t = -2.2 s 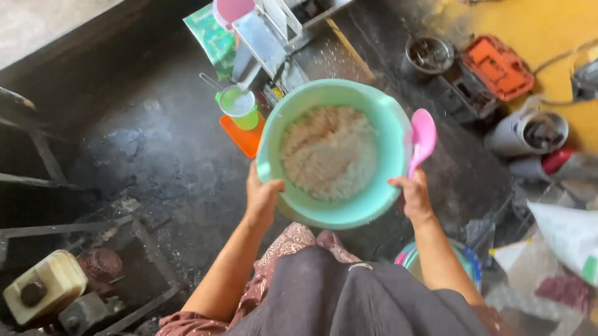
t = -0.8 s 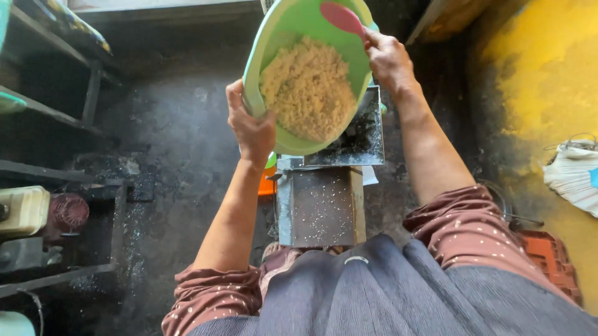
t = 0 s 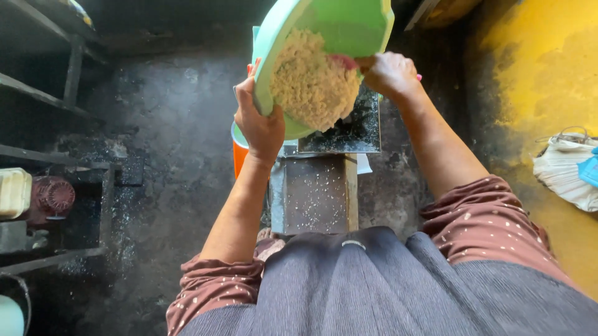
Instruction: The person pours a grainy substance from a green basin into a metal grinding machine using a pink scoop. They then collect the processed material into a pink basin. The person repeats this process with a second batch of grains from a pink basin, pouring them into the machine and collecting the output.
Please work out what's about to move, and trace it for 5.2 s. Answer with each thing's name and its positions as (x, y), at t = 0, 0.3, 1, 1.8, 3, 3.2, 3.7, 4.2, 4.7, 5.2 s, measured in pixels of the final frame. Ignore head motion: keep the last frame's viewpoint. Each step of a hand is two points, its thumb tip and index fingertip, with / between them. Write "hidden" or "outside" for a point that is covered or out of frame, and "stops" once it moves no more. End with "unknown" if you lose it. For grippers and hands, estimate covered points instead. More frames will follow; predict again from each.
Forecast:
mint green plastic basin: (320, 54) (323, 56) (351, 55) (359, 59) (380, 49) (358, 50) (332, 64) (227, 83) (175, 195) (148, 235)
pink plastic scoop: (349, 63) (364, 37) (342, 103) (388, 56) (431, 83) (361, 75) (397, 34) (352, 138) (337, 129) (353, 127)
left hand: (267, 109)/(258, 80) (271, 115)/(269, 93) (300, 126)/(305, 124) (295, 118)/(299, 114) (311, 104)/(312, 103) (292, 105)/(293, 90) (279, 104)/(271, 84) (234, 136)/(201, 128) (189, 251)/(188, 252) (178, 286)/(173, 283)
right hand: (369, 66)/(351, 63) (400, 54)/(379, 44) (350, 94)/(361, 94) (408, 68)/(400, 52) (367, 71)/(361, 63) (399, 85)/(378, 79) (399, 37)/(394, 39) (372, 142)/(361, 139) (349, 127)/(351, 128) (369, 128)/(366, 126)

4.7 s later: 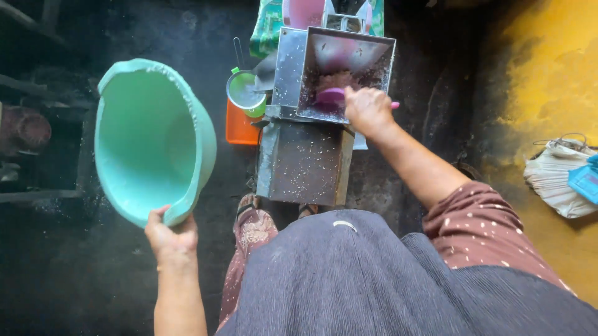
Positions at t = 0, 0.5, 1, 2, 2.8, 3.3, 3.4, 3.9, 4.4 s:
mint green plastic basin: (154, 143) (121, 181) (118, 188) (107, 175) (105, 196) (95, 202) (92, 201) (106, 181) (122, 184)
pink plastic scoop: (338, 97) (355, 97) (352, 95) (354, 88) (339, 89) (357, 79) (367, 90) (353, 89) (330, 94)
left hand: (165, 203)/(165, 204) (151, 236)/(146, 234) (138, 243)/(134, 239) (132, 236)/(124, 232) (128, 251)/(125, 250) (121, 257)/(117, 256) (120, 254)/(116, 255) (126, 236)/(124, 239) (138, 236)/(135, 238)
right hand: (351, 96)/(352, 99) (371, 101)/(368, 98) (366, 103)/(358, 93) (371, 99)/(367, 94) (353, 99)/(352, 102) (371, 82)/(367, 83) (377, 92)/(383, 91) (362, 88)/(367, 91) (337, 91)/(343, 95)

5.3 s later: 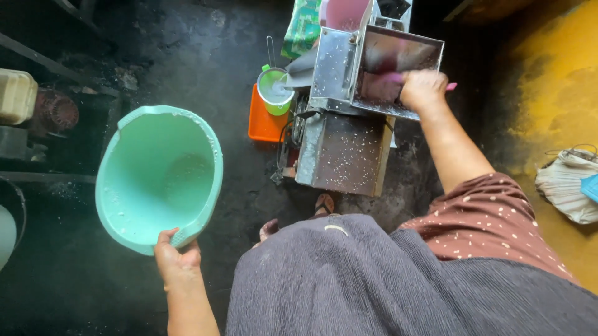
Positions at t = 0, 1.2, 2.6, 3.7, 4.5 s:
mint green plastic basin: (159, 179) (158, 176) (97, 218) (78, 127) (1, 64)
pink plastic scoop: (396, 79) (385, 91) (326, 127) (313, 140) (228, 100)
left hand: (176, 230)/(171, 230) (173, 230)/(166, 232) (123, 271)/(125, 265) (93, 171)/(89, 169) (2, 111)/(1, 106)
right hand: (400, 86)/(401, 86) (395, 88)/(393, 93) (339, 150)/(336, 137) (320, 155)/(328, 141) (229, 114)/(236, 124)

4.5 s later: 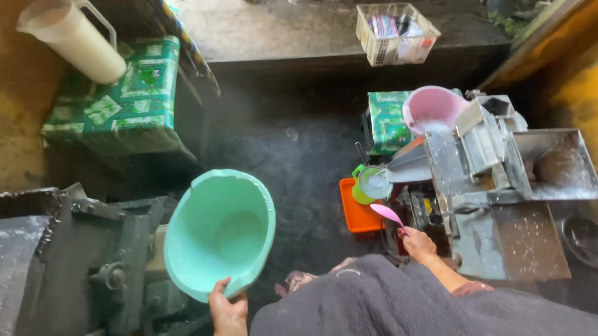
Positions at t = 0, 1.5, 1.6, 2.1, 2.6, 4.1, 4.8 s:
mint green plastic basin: (220, 235) (215, 82) (223, 69) (266, 17) outside outside (493, 12)
pink plastic scoop: (390, 216) (352, 158) (356, 157) (349, 162) (390, 159) (383, 133) (375, 167)
left hand: (229, 278)/(219, 272) (204, 108)/(199, 110) (210, 93)/(206, 94) (244, 36)/(242, 37) (323, 10)/(321, 10) outside (454, 5)/(447, 5)
right hand: (400, 229)/(400, 235) (353, 168)/(354, 176) (357, 164)/(357, 175) (343, 170)/(341, 178) (379, 161)/(375, 171) (370, 124)/(360, 130) (361, 154)/(354, 160)

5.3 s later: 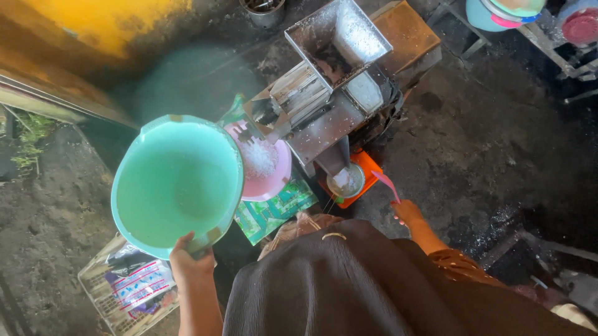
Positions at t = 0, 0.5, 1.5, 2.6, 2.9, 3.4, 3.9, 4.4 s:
mint green plastic basin: (178, 187) (176, 198) (153, 189) (157, 190) (153, 195) (149, 202) (153, 198) (153, 195)
pink plastic scoop: (387, 183) (367, 167) (369, 198) (374, 203) (370, 197) (361, 193) (363, 197) (365, 199)
left hand: (191, 233)/(185, 237) (195, 244)/(190, 247) (166, 242)/(164, 253) (169, 239)/(166, 247) (168, 242)/(166, 250) (165, 248)/(163, 257) (167, 244)/(165, 252) (166, 241)/(162, 250)
right hand: (392, 202)/(394, 206) (373, 182)/(375, 191) (372, 219)/(375, 226) (377, 224)/(377, 226) (372, 217)/(375, 220) (364, 213)/(368, 218) (367, 216)/(371, 221) (368, 219)/(371, 225)

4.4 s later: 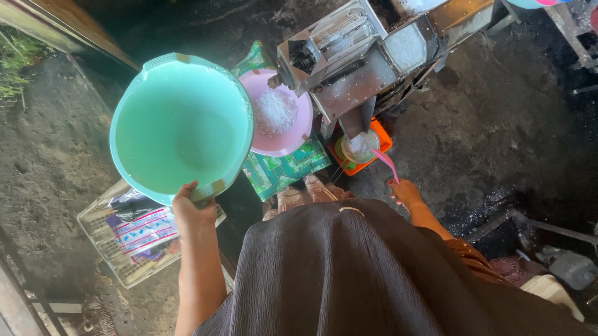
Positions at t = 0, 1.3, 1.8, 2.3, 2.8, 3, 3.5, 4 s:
mint green plastic basin: (181, 130) (156, 157) (140, 189) (219, 198) (237, 218) (236, 225) (210, 225) (197, 235)
pink plastic scoop: (387, 161) (368, 214) (364, 207) (405, 256) (409, 247) (408, 244) (404, 247) (391, 235)
left hand: (195, 179)/(187, 190) (160, 203)/(158, 210) (142, 240)/(154, 243) (219, 252)/(217, 260) (247, 269)/(242, 272) (235, 282)/(236, 283) (228, 285)/(225, 281) (217, 276)/(217, 275)
right hand: (389, 181)/(390, 188) (366, 236)/(368, 238) (366, 227)/(367, 229) (404, 278)/(405, 278) (409, 269)/(407, 268) (407, 264)/(406, 265) (406, 269)/(405, 269) (394, 256)/(395, 258)

